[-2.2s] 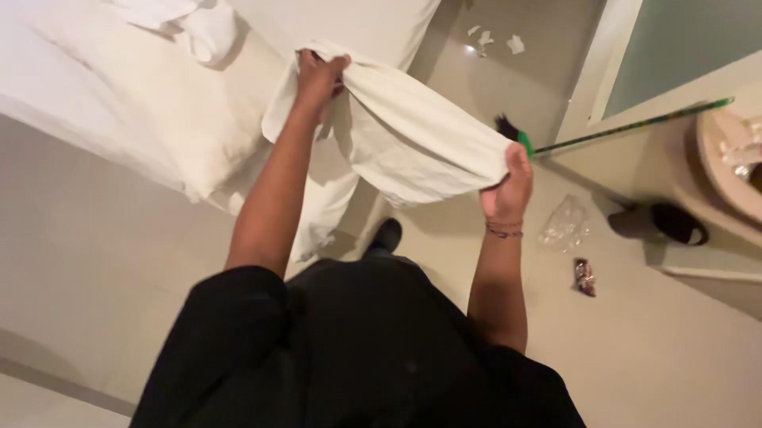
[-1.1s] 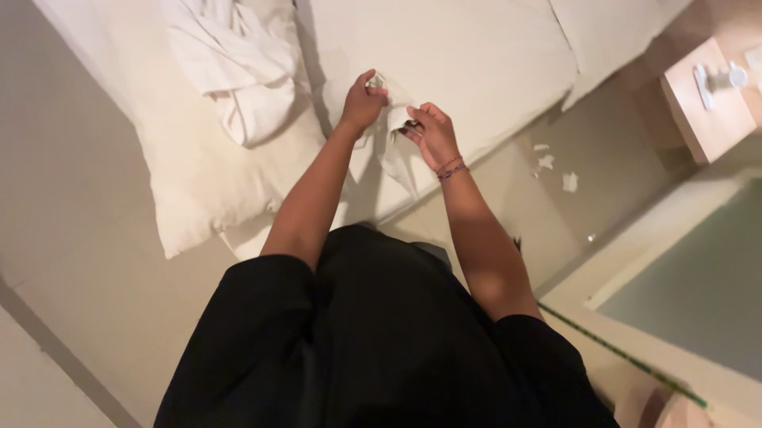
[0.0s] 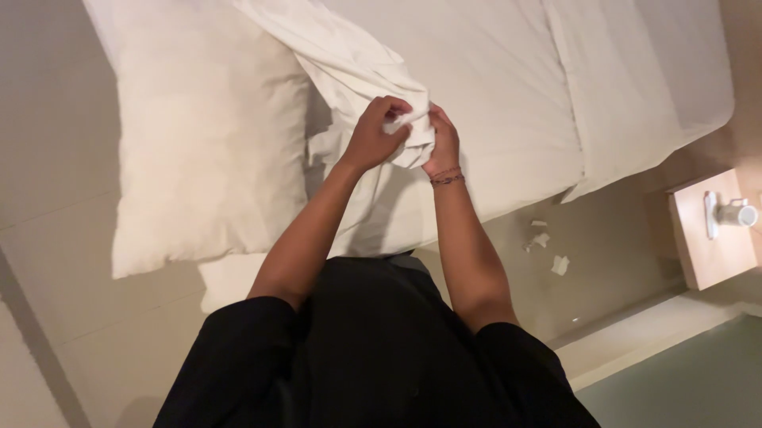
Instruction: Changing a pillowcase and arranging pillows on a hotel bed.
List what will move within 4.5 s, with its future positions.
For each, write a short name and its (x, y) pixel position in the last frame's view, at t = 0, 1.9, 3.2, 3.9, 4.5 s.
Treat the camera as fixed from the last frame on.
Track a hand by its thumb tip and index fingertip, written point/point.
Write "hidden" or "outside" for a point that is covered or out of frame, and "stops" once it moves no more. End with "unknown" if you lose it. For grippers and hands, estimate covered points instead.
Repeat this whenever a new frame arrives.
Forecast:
white pillowcase: (357, 74) (423, 114) (476, 107) (533, 84) (583, 93)
bare cream pillow: (208, 137) (247, 184) (597, 98) stops
right hand: (429, 113)/(420, 101) (268, 139)/(280, 126) (568, 128)/(594, 91) (570, 116)/(563, 95) (619, 56)/(612, 61)

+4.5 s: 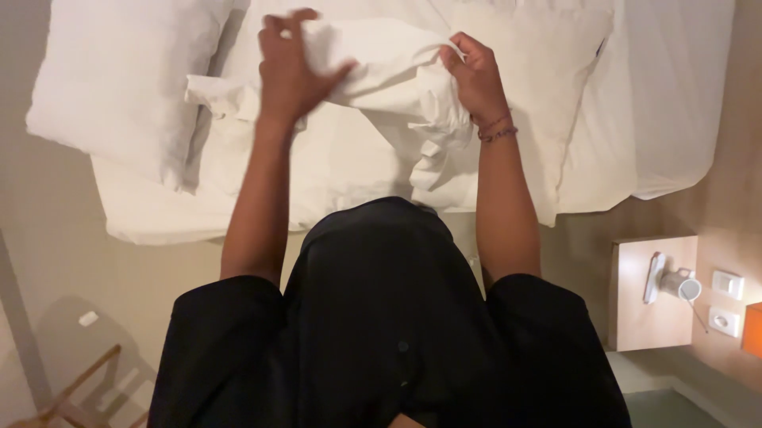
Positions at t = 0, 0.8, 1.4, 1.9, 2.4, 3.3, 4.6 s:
white pillowcase: (399, 83) (361, 114) (388, 88) (356, 42) outside outside (386, 42)
left hand: (352, 64)/(318, 20) (343, 12)/(324, 9) (368, 1)/outside outside outside outside (358, 68)/(356, 74)
right hand: (438, 49)/(434, 53) (434, 42)/(431, 39) (394, 29)/outside (464, 20)/outside outside outside (530, 95)/(544, 82)

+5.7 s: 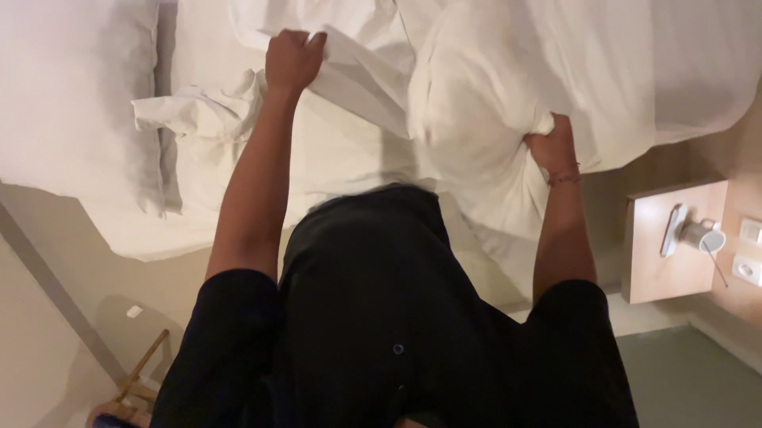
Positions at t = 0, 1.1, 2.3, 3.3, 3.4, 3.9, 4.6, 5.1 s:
white pillowcase: (345, 48) (323, 61) (310, 71) (310, 78) (312, 77) (308, 70) (278, 66) (301, 66)
bare cream pillow: (482, 119) (434, 134) (403, 143) (395, 140) (401, 138) (408, 129) (392, 158) (409, 169)
left hand: (321, 33)/(311, 54) (322, 148)/(321, 136) (327, 132)/(320, 126) (328, 174)/(316, 162) (335, 152)/(312, 143) (359, 150)/(358, 150) (302, 110)/(298, 101) (310, 138)/(303, 127)
right hand: (527, 134)/(527, 121) (466, 126)/(462, 121) (388, 152)/(412, 103) (426, 76)/(461, 58) (421, 105)/(456, 88) (433, 86)/(445, 63) (332, 133)/(335, 85) (369, 88)/(379, 74)

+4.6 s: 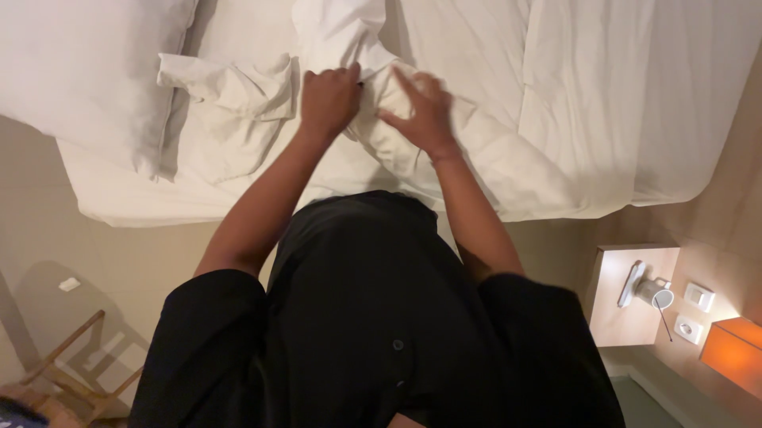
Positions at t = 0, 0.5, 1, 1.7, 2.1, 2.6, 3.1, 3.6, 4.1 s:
white pillowcase: (343, 36) (371, 40) (330, 41) (365, 58) (375, 13) (366, 25) (376, 33) (375, 74) (351, 63)
bare cream pillow: (458, 137) (473, 151) (403, 109) (409, 115) (430, 104) (462, 118) (467, 89) (458, 128) (445, 116)
left hand: (353, 85)/(352, 75) (362, 110)/(359, 98) (322, 121)/(312, 116) (344, 154)/(339, 150) (361, 101)/(349, 88) (428, 94)/(431, 82) (332, 29)/outside (326, 77)/(322, 71) (326, 97)/(310, 101)
right hand: (382, 112)/(403, 63) (426, 78)/(440, 66) (396, 83)/(416, 61) (432, 106)/(443, 112) (451, 64)/(460, 57) (426, 87)/(435, 71) (435, 127)/(431, 114) (397, 131)/(407, 97) (386, 108)/(410, 83)

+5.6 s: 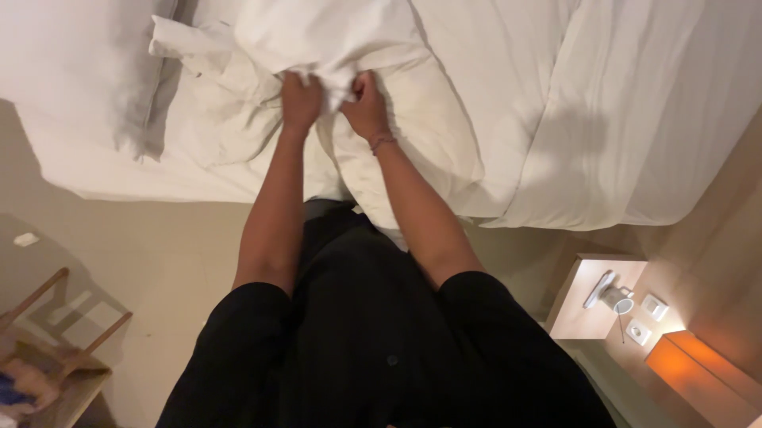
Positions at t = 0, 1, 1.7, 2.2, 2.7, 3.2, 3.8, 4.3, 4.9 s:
white pillowcase: (327, 38) (445, 71) (434, 77) (414, 90) (470, 82) (410, 57) (330, 44) (389, 51) (407, 78)
bare cream pillow: (399, 119) (437, 149) (440, 164) (432, 163) (470, 156) (426, 136) (356, 132) (385, 141) (410, 152)
left hand: (312, 74)/(302, 73) (376, 150)/(370, 148) (421, 146)/(425, 116) (427, 182)/(431, 173) (444, 131)/(436, 114) (400, 162)/(401, 150) (302, 113)/(299, 102) (324, 119)/(319, 101) (380, 148)/(391, 140)
right hand: (349, 89)/(366, 70) (479, 152)/(485, 144) (442, 169)/(469, 141) (451, 158)/(474, 135) (458, 137)/(485, 114) (420, 111)/(428, 116) (385, 127)/(400, 117) (411, 144)/(416, 138) (418, 144)/(426, 141)

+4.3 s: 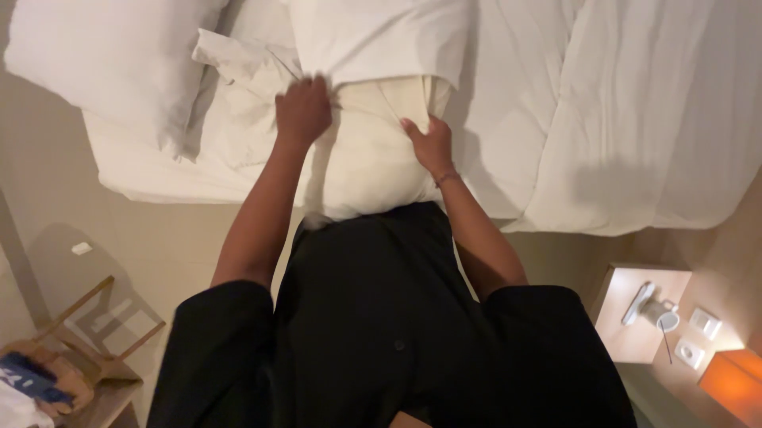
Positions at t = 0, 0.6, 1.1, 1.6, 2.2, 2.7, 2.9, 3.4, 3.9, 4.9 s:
white pillowcase: (381, 38) (400, 65) (393, 37) (396, 19) (364, 25) (359, 54) (352, 51) (301, 47) (315, 67) (424, 48)
bare cream pillow: (379, 119) (406, 135) (406, 118) (417, 112) (463, 115) (445, 109) (441, 106) (377, 110) (373, 140) (404, 131)
left hand: (324, 102)/(319, 86) (377, 132)/(388, 125) (378, 93)/(387, 66) (404, 79)/(408, 76) (386, 83)/(384, 74) (415, 130)/(411, 128) (407, 138)/(409, 137) (297, 112)/(289, 97) (329, 154)/(324, 129) (346, 76)/(349, 63)
right hand: (402, 120)/(409, 118) (413, 126)/(421, 125) (431, 115)/(433, 106) (417, 101)/(439, 85) (433, 101)/(442, 69) (426, 97)/(419, 116) (431, 97)/(424, 94) (328, 121)/(337, 117) (396, 105)/(421, 91) (447, 132)/(448, 131)

